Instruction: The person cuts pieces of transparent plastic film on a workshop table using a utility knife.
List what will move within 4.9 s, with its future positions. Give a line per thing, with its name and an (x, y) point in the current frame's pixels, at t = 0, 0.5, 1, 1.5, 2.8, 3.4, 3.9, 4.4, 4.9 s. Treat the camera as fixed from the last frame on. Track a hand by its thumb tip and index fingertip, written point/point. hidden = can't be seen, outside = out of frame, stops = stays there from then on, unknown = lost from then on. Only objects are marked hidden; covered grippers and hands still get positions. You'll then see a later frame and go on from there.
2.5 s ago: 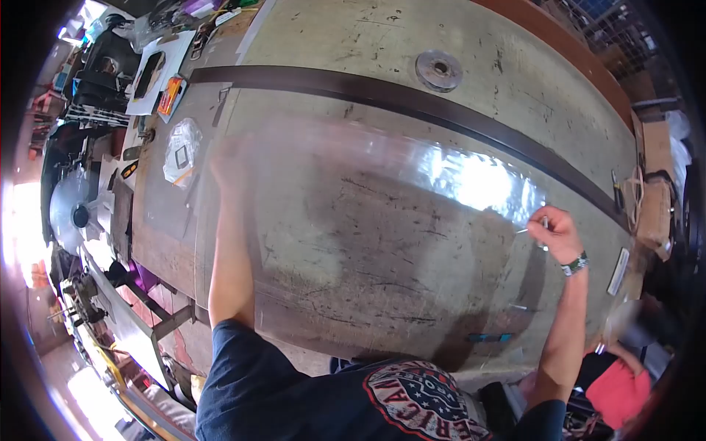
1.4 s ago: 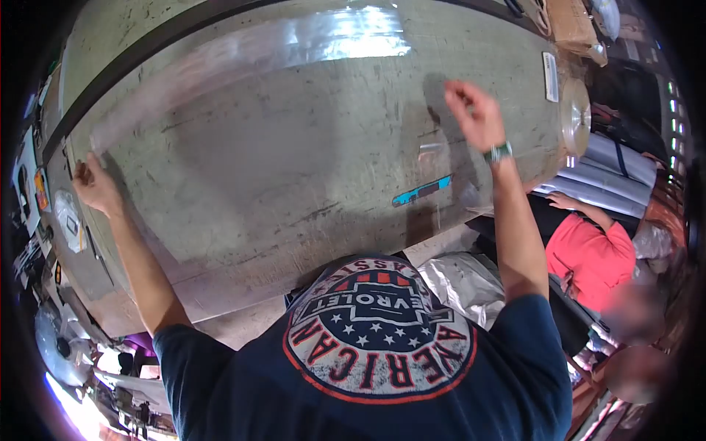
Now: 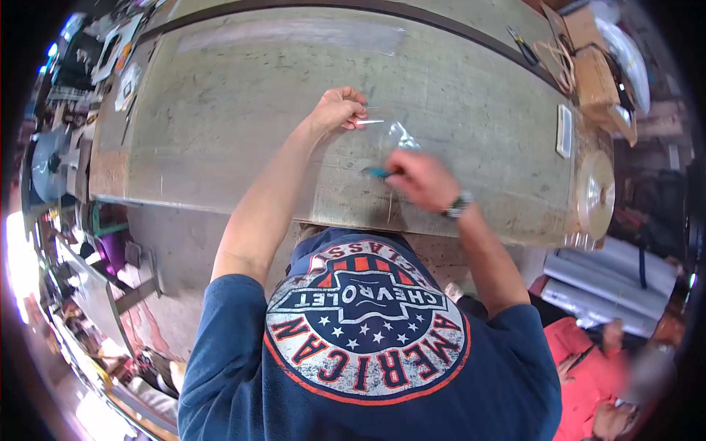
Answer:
blue utility knife: (386, 172) (424, 95) stops
clear plastic film strip: (392, 130) (329, 208) (262, 203) (178, 193) (163, 186) (188, 189) (213, 192) (213, 186) (209, 186)
left hand: (362, 111)/(362, 105) (256, 208)/(253, 181) (202, 185)/(206, 177) (140, 184)/(143, 186) (125, 182)/(123, 181) stops
right hand: (396, 174)/(400, 165) (373, 117)/(376, 98) (311, 219)/(310, 214) (252, 201)/(255, 201) (259, 179)/(262, 180) (275, 194)/(284, 194) (335, 199)/(344, 203) (336, 195)/(349, 197) (337, 194)/(354, 194)

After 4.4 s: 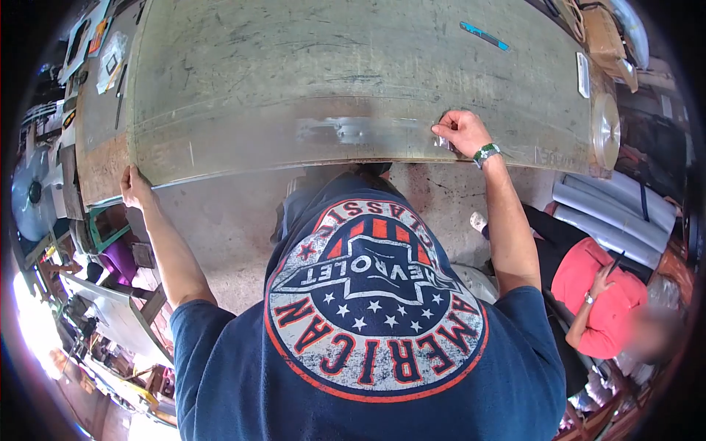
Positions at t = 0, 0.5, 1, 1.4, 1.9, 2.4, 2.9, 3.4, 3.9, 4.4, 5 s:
blue utility knife: (484, 36) (484, 36) (484, 36) (484, 36) (484, 36) (478, 49) (527, 108) (440, 160) (432, 151) (433, 160) (451, 120)
clear plastic film strip: (281, 135) (276, 136) (301, 130) (323, 128) (349, 121) (342, 129) (317, 125) (303, 132) stops
left hand: (133, 165)/(131, 166) (133, 165)/(131, 168) (131, 160)/(126, 169) (405, 122)/(425, 111) (408, 123)/(428, 120) (408, 123)/(427, 119) (405, 121)/(425, 118) (405, 120)/(424, 118) (405, 121)/(426, 118) (402, 119)/(424, 116) (396, 115)/(420, 108)
right hand: (434, 129)/(444, 131) (434, 128)/(447, 127) (438, 127)/(450, 125) (441, 125)/(452, 121) (470, 88)/(474, 84) (486, 49)/(492, 48) (525, 88)/(505, 96) (437, 140)/(430, 132) (427, 133)/(423, 126) (422, 137)/(421, 133) (449, 127)/(461, 111)

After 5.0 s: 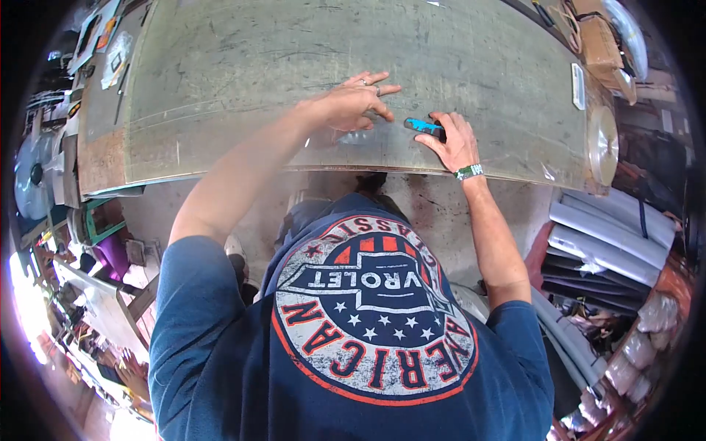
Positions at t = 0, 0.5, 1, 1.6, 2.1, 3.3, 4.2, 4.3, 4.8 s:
blue utility knife: (428, 129) (426, 116) (444, 131) (444, 131) (444, 131) (434, 125) (461, 72) (464, 70) (478, 73)
clear plastic film strip: (265, 139) (247, 126) (233, 102) (298, 4) outside outside stops
clear plastic film strip: (485, 152) (485, 152) hidden hidden hidden (439, 67) (463, 151) (442, 143) (451, 69)
left hand: (365, 123)/(390, 115) (345, 119)/(339, 107) (324, 82)/(317, 73) (176, 26)/(174, 28) outside (382, 107)/(383, 82) (257, 120)/(242, 118) (216, 117)/(204, 118) (224, 82)/(213, 63)
right hand: (421, 134)/(436, 118) (423, 120)/(430, 103) (349, 57)/(346, 60) outside outside (449, 129)/(455, 114) (485, 76)/(487, 71) (477, 72)/(483, 65) (344, 130)/(338, 113)

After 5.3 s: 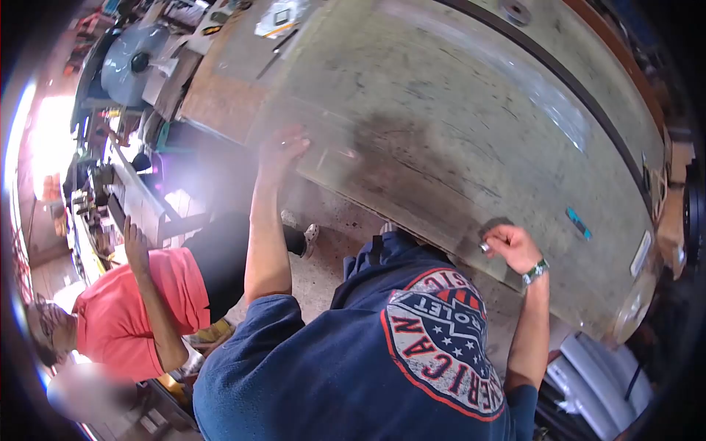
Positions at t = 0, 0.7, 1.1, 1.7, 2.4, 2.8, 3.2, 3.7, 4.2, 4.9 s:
clear plastic film strip: (386, 190) (352, 168) (347, 165) (400, 194) (409, 202) (407, 199) (408, 199) (424, 206) (452, 224) (469, 236)
left hand: (307, 140)/(300, 129) (260, 125)/(248, 119) (259, 126)/(251, 121) (258, 120)/(251, 117) (253, 121)/(249, 119) (254, 121)/(250, 119) (254, 121)/(249, 119) (395, 122)/(393, 99) (489, 247)/(507, 255) (487, 243)/(507, 253)
right hand: (489, 241)/(485, 241) (469, 228)/(469, 231) (468, 227)/(469, 230) (504, 253)/(506, 253) (511, 260)/(516, 262) (512, 259)/(518, 262) (513, 259)/(524, 260) (513, 258)/(528, 258) (514, 258)/(526, 254) (578, 233)/(582, 222)

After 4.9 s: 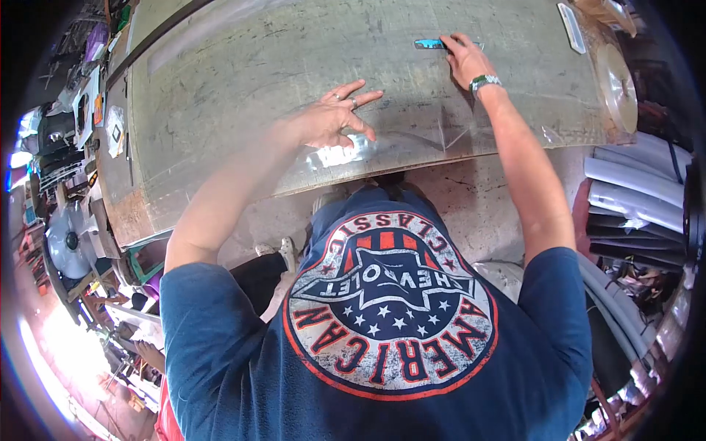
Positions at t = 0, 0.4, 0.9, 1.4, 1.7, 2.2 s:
blue utility knife: (443, 44) (461, 77) (486, 141) (382, 169) (380, 167) (378, 162)
clear plastic film strip: (314, 158) (318, 157) (293, 163) (291, 167) (291, 168) (294, 163)
right hand: (450, 52)/(444, 40) (445, 43)/(452, 42) (466, 117)/(448, 129) (366, 159)/(364, 151) (365, 157)/(363, 149) (358, 152)/(361, 151)

